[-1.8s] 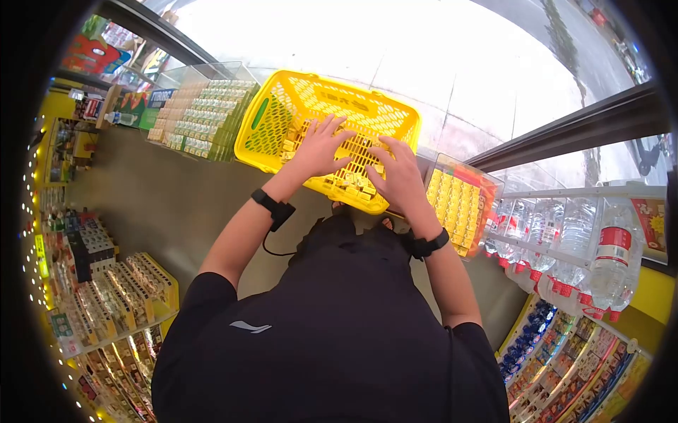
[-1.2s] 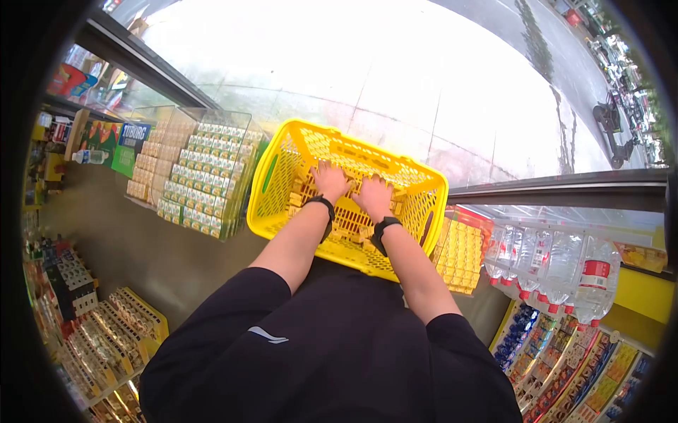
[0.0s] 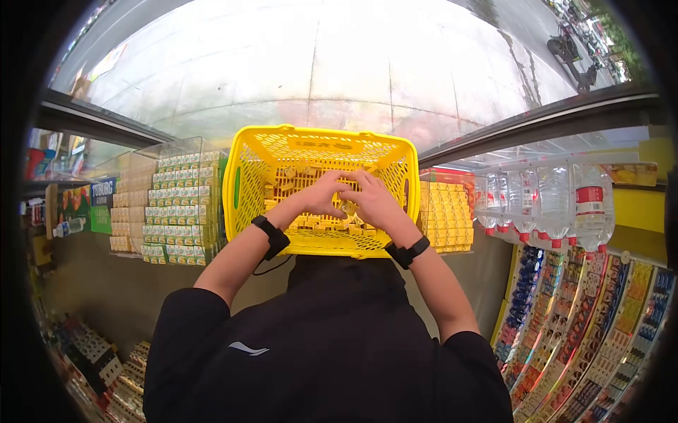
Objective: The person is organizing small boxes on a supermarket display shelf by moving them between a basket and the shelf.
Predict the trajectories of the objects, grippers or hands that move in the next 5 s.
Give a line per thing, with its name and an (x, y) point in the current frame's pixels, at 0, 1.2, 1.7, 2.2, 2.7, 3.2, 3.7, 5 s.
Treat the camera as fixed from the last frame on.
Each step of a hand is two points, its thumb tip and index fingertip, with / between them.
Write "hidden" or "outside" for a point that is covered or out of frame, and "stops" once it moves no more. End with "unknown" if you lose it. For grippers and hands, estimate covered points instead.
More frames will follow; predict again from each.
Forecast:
small yellow box: (345, 201) (437, 251) (433, 249) (440, 251) hidden hidden hidden hidden
left hand: (344, 218)/(350, 194) (422, 253)/(428, 239) (420, 255)/(428, 240) (434, 255)/(443, 239) (381, 226)/(392, 206) (310, 174)/(310, 153) (302, 182)/(301, 161) (358, 211)/(365, 186)
right hand: (359, 203)/(345, 194) (441, 251)/(442, 243) (436, 249)/(437, 240) (438, 248)/(442, 232) (404, 223)/(406, 204) (310, 174)/(307, 161) (319, 182)/(312, 165) (372, 211)/(377, 195)

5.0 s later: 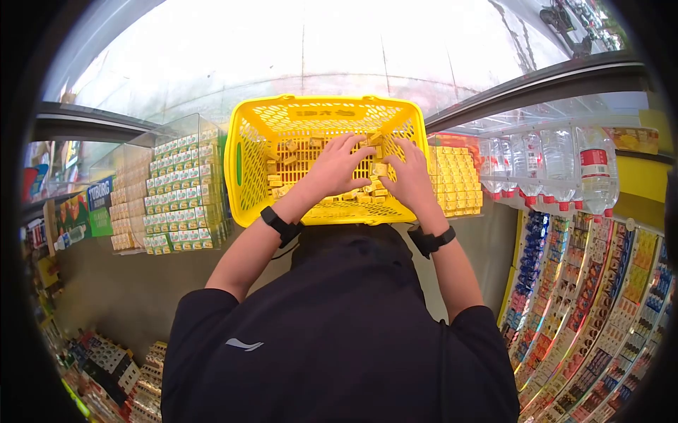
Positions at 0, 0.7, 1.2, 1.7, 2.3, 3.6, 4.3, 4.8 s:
small yellow box: (379, 168) (462, 212) (453, 214) stops
left hand: (369, 178)/(375, 152) (454, 217)/(456, 205) (439, 215)/(447, 198) (438, 215)/(445, 192) (443, 215)/(447, 190) (330, 157)/(332, 142) (324, 177)/(324, 169) (331, 172)/(331, 162)
right hand: (383, 178)/(387, 160) (465, 216)/(470, 206) (457, 217)/(460, 210) (455, 217)/(459, 210) (456, 217)/(459, 209) (342, 154)/(339, 147) (347, 191)/(346, 182) (350, 192)/(349, 184)

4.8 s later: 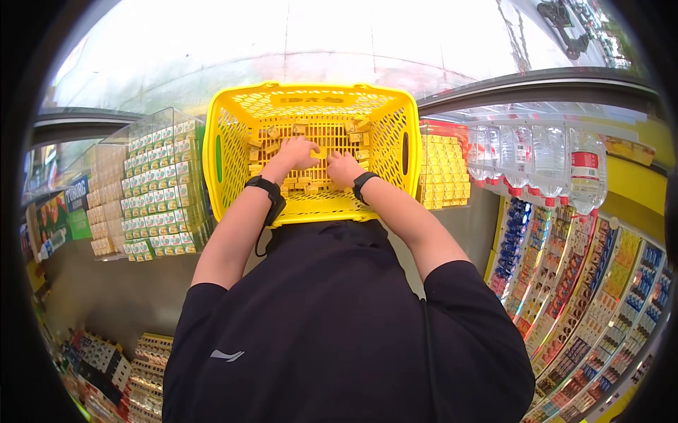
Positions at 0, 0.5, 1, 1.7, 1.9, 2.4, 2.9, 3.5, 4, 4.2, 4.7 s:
small yellow box: (320, 154) (366, 160) (429, 216) (466, 223) (460, 215) (457, 209) stops
left hand: (317, 162)/(317, 150) (343, 166)/(352, 148) (406, 207)/(414, 197) (448, 223)/(451, 211) (440, 215)/(445, 200) (431, 208)/(437, 197) (432, 211)/(440, 202) (430, 211)/(442, 190) (356, 176)/(366, 153) (340, 160)/(347, 139) (323, 151)/(327, 139)
right hand: (336, 182)/(335, 173) (375, 163)/(375, 147) (422, 220)/(427, 206) (459, 223)/(464, 213) (455, 215)/(459, 205) (452, 208)/(456, 201) (451, 207)/(456, 202) (452, 208)/(457, 198) (383, 175)/(384, 164) (359, 162)/(359, 150) (352, 167)/(350, 152)

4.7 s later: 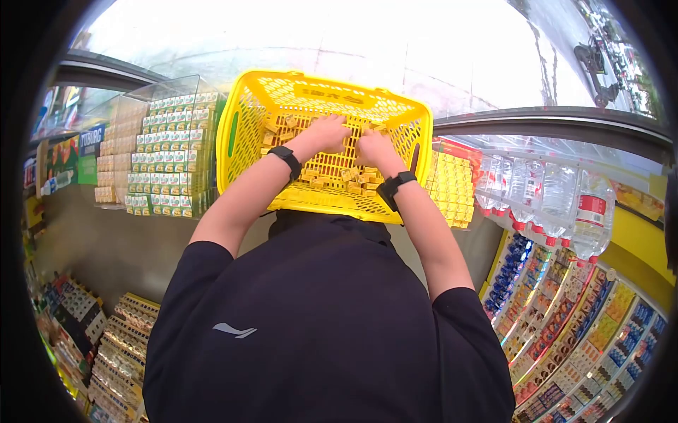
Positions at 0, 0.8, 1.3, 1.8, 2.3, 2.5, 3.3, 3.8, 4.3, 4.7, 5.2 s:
small yellow box: hidden hidden (359, 184) (452, 242) (499, 260) (493, 249) (494, 245) (506, 249) (506, 249) (506, 249) hidden
left hand: (336, 148)/(341, 137) (340, 152)/(344, 137) (363, 181)/(369, 167) (410, 213)/(413, 202) (449, 235)/(457, 225) (441, 226)/(450, 215) (445, 227)/(454, 223) (451, 227)/(458, 224) (453, 229)/(461, 224) (458, 228)/(470, 221) (432, 211)/(451, 200)
right hand: (361, 169)/(362, 154) (360, 173)/(362, 164) (371, 187)/(374, 173) (422, 220)/(430, 210) (463, 239)/(468, 230) (466, 235)/(472, 227) (461, 229)/(468, 221) (468, 230)/(473, 230) (467, 229)/(472, 226) (470, 228)/(478, 225) (465, 219)/(471, 212)

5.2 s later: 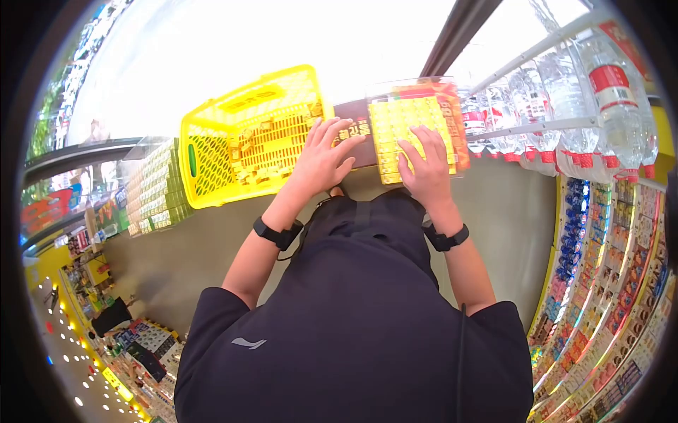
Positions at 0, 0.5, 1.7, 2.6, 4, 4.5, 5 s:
small yellow box: hidden hidden (284, 147) (278, 148) (457, 173) stops
left hand: (351, 157)/(364, 135) (260, 145)/(264, 128) (271, 153)/(279, 144) (267, 156)/(269, 141) (396, 170)/(401, 156) (392, 166)/(396, 154) (389, 170)/(394, 157)
right hand: (403, 153)/(401, 139) (257, 135)/(249, 129) (292, 160)/(291, 155) (277, 148)/(277, 139) (467, 176)/(466, 165) (461, 173)/(466, 166) (458, 174)/(464, 168)

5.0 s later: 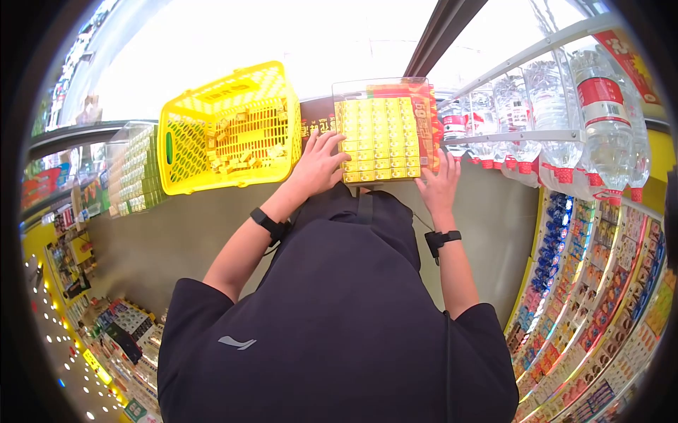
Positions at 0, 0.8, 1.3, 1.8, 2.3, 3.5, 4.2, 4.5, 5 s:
small yellow box: hidden hidden hidden hidden hidden hidden (247, 137) (232, 136) (234, 135)
left hand: (340, 168)/(346, 156) (344, 174)/(350, 162) (339, 177)/(345, 165) (330, 175)/(337, 158) (246, 155)/(249, 134) (234, 135)/(241, 128) (232, 136)/(241, 126) (226, 136)/(235, 125) (228, 143)/(232, 134)
right hand: (418, 175)/(424, 170) (415, 179)/(425, 156) (413, 176)/(419, 140) (411, 167)/(425, 132) (288, 146)/(285, 125) (258, 165)/(256, 159) (258, 159)/(258, 153) (229, 139)/(232, 127) (237, 145)/(239, 127)

